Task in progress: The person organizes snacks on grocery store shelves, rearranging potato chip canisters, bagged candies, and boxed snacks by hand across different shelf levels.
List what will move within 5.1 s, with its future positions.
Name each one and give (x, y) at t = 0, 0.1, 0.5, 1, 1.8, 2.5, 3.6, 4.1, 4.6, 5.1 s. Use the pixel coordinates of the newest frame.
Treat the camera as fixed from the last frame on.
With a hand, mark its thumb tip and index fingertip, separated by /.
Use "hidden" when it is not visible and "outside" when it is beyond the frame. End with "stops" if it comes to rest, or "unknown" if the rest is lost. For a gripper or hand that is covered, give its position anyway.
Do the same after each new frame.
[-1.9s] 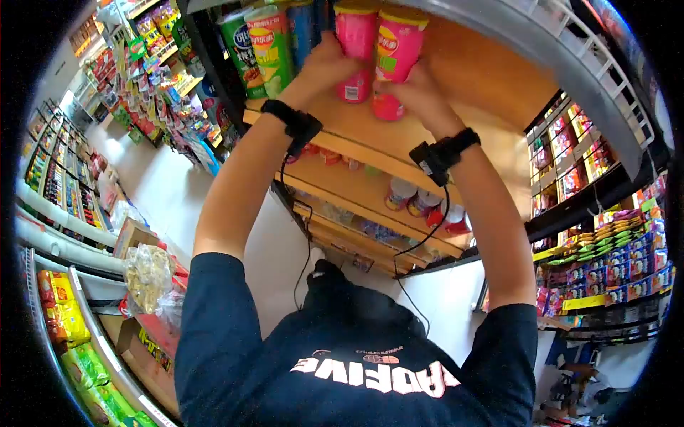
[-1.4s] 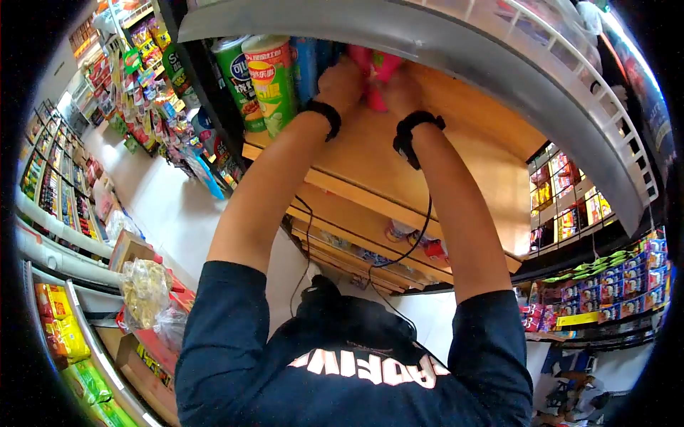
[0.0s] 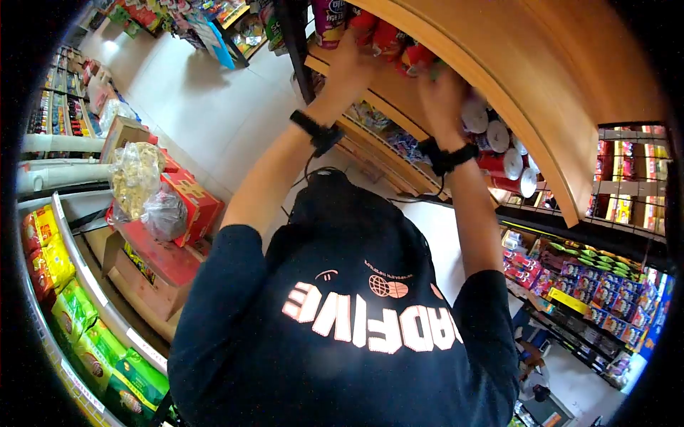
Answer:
tall red chip canister: (389, 38) (387, 34) (383, 58) (378, 93) outside outside outside outside hidden hidden
tall red chip canister: (417, 59) (413, 58) (415, 67) (419, 124) outside outside outside outside hidden hidden
tall purple chip canister: (329, 21) (329, 21) (329, 21) (329, 21) hidden hidden (341, 21) (349, 81) outside outside
tall red chip canister: (362, 23) (362, 23) (362, 23) hidden hidden hidden (370, 36) (405, 103) (562, 16) outside
left hand: (384, 56)/(371, 27) (397, 38)/(386, 11) (416, 42)/(413, 25) (364, 121)/(367, 68) unknown
right hand: (418, 66)/(433, 51) (425, 58)/(438, 47) (430, 55)/(441, 48) (391, 138)/(440, 118) outside outside (381, 52)/(394, 35) (374, 102)/(389, 82) (486, 56)/(519, 34) outside

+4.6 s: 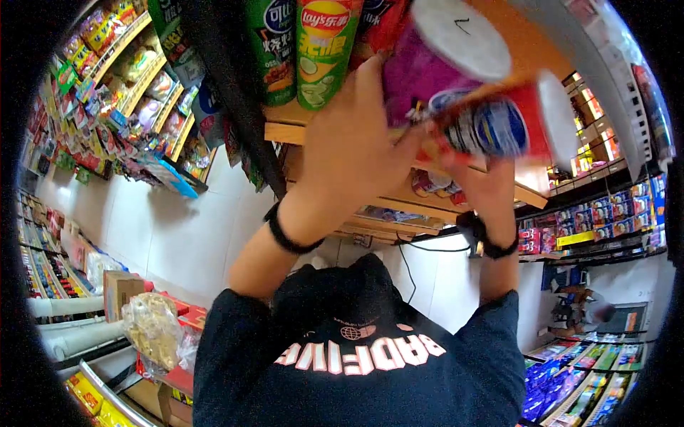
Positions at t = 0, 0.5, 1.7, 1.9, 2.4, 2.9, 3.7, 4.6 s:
tall purple chip canister: (433, 66) (399, 29) (387, 18) stops
tall red chip canister: (502, 123) (435, 46) (393, 72) (433, 50) stops
short purple chip canister: (433, 179) (433, 179) (433, 179) (433, 179) (423, 179) (420, 212) (342, 77) (325, 73)
short purple chip canister: (456, 184) (456, 184) (456, 184) (456, 184) (447, 185) (440, 185) (394, 93) (370, 85)
left hand: (417, 125)/(378, 57) (386, 90)/(367, 33) (392, 100)/(371, 55) (431, 166)/(422, 130) (427, 188)/(411, 162) (429, 229)/(406, 187) (357, 106)/(313, 84) (474, 206)/(472, 184)
right hand: (446, 154)/(461, 118) (406, 77)/(418, 39) (435, 40)/(417, 33) (508, 79)/(478, 66) (445, 200)/(446, 179) (438, 190)/(445, 170) (398, 113)/(428, 71) (480, 199)/(488, 188)

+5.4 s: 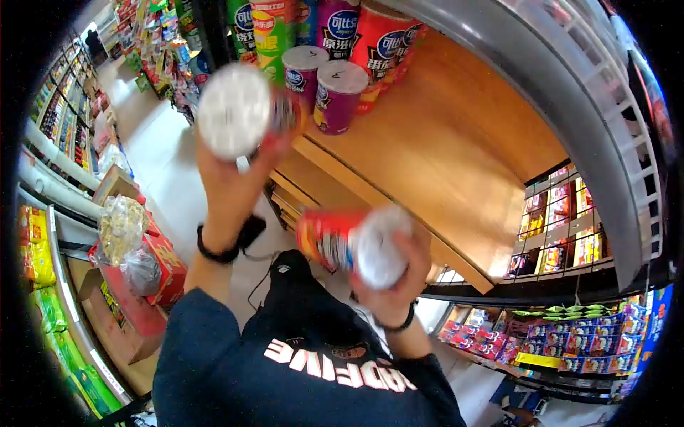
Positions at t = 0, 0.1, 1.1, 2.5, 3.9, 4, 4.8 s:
short red chip canister: (248, 111) (279, 38) hidden hidden (309, 33) stops
short red chip canister: (353, 243) (362, 129) hidden hidden (357, 52) stops
purple candy bag: hidden hidden hidden (348, 239) (430, 281) (482, 200) hidden
left hand: (292, 145)/(249, 102) (311, 71)/(267, 28) (337, 210)/(335, 195) (334, 235)/(337, 220) (282, 240)/(287, 201) (273, 230)/(283, 199) (334, 256)/(337, 241)
right hand: (342, 269)/(396, 226) (347, 173)/(409, 121) (455, 360)/(474, 344) (204, 309)/(207, 288) (387, 281)/(419, 269) (433, 231)/(449, 217) (334, 282)/(335, 268)

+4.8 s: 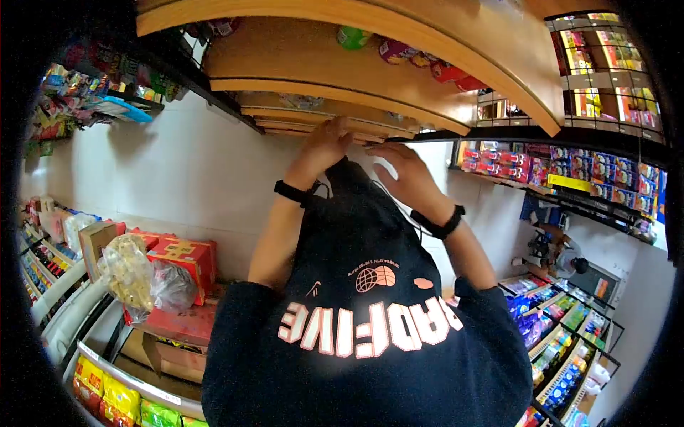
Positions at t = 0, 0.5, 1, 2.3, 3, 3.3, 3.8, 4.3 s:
multicolored candy bag: (301, 102) (301, 102) hidden (314, 124) (432, 191) (459, 150) (463, 136) (521, 37)
left hand: (353, 136)/(345, 117) (334, 119)/(312, 99) (300, 107)/(290, 92) (303, 133)/(299, 129) (473, 162)/(470, 119) outside unknown
right hand: (379, 167)/(372, 151) (403, 139)/(420, 115) (391, 161)/(392, 136) (328, 152)/(332, 117) (406, 178)/(407, 139) (424, 183)/(424, 147) (451, 177)/(452, 133) (519, 92)/(529, 70)

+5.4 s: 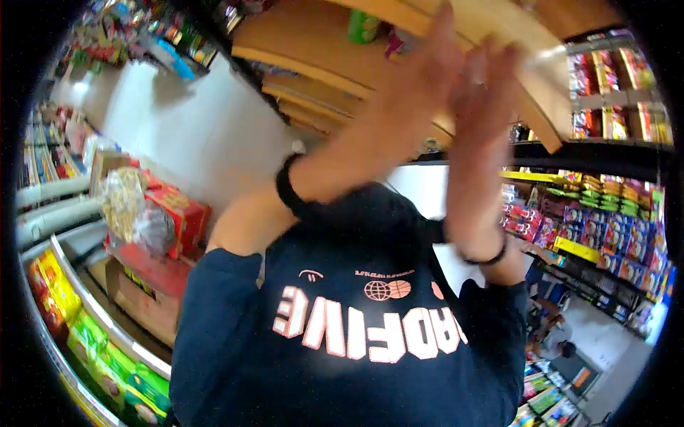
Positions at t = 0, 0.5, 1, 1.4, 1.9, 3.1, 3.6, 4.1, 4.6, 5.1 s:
purple candy bag: hidden (252, 81) (282, 65) (305, 63) (287, 76) (581, 45) (576, 57) (584, 47) stops
left hand: (463, 85)/(447, 19) (330, 139)/(330, 123) (251, 140)/(269, 121) (234, 144)/(252, 127) (213, 138)/(234, 126) (562, 46)/(559, 24) (558, 15)/outside (338, 145)/(349, 134) (298, 178)/(310, 169) (318, 175)/(322, 164)
right hand: (538, 108)/(516, 48) (328, 138)/(326, 116) (307, 85)/(323, 52) (316, 76)/(340, 49) (310, 85)/(320, 72) (541, 62)/(590, 53) (488, 120)/(479, 92) (398, 124)/(405, 117) (443, 128)/(429, 130) (429, 155)/(422, 154)

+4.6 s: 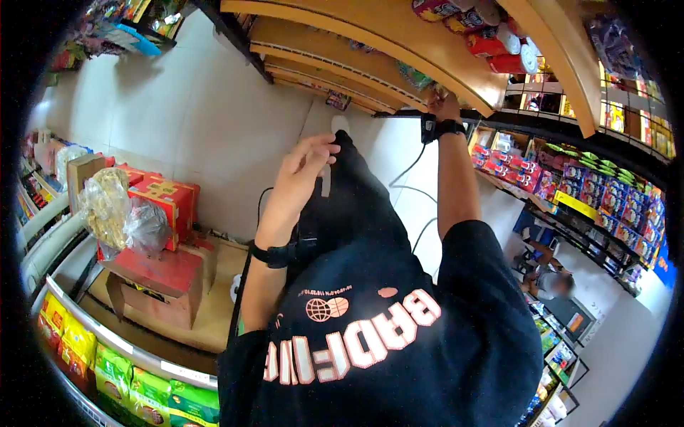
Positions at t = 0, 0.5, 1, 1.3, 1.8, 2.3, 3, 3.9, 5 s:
yellow candy bag: (438, 94) (445, 104) (410, 147) (397, 114) outside outside hidden (587, 3) (587, 3)
green candy bag: (414, 75) (414, 75) (414, 75) (414, 75) (414, 75) (414, 75) (385, 81) (394, 23) outside
left hand: (324, 151)/(334, 139) (340, 143)/(340, 129) (380, 178)/(382, 121) (381, 169)/(374, 113) unknown
right hand: (450, 83)/(435, 85) (443, 113)/(436, 111) (419, 173)/(406, 179) (481, 211)/(487, 189) (557, 40)/(627, 65) (562, 52)/(588, 43) (360, 85)/(365, 84) (497, 195)/(573, 142) (358, 100)/(350, 87)

